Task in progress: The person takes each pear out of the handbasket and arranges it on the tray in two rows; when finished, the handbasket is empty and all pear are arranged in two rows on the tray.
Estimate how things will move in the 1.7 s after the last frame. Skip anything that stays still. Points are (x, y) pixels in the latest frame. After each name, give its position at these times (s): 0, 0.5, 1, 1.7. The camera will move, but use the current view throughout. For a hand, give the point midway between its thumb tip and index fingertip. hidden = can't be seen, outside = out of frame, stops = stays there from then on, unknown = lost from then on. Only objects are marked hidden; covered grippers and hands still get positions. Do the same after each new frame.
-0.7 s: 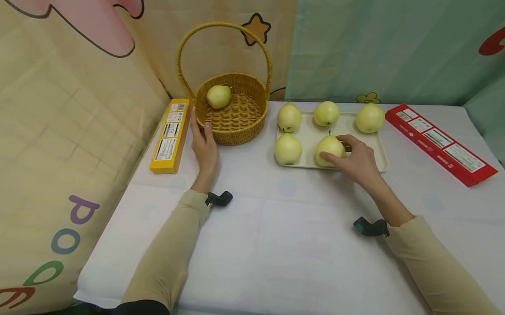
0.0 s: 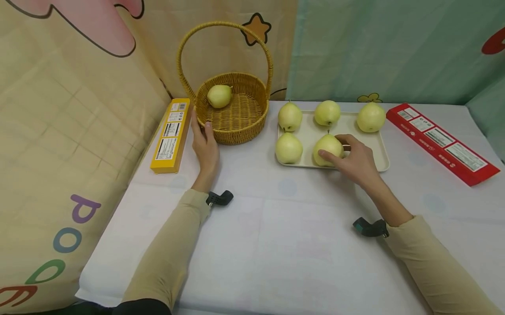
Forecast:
right hand: (328, 144) (325, 136) (276, 117) (235, 89)

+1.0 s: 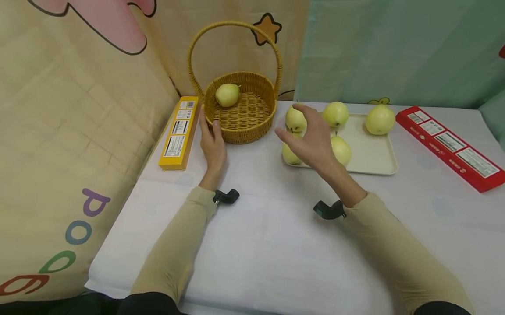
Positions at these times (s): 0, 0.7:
right hand: (284, 117) (244, 89)

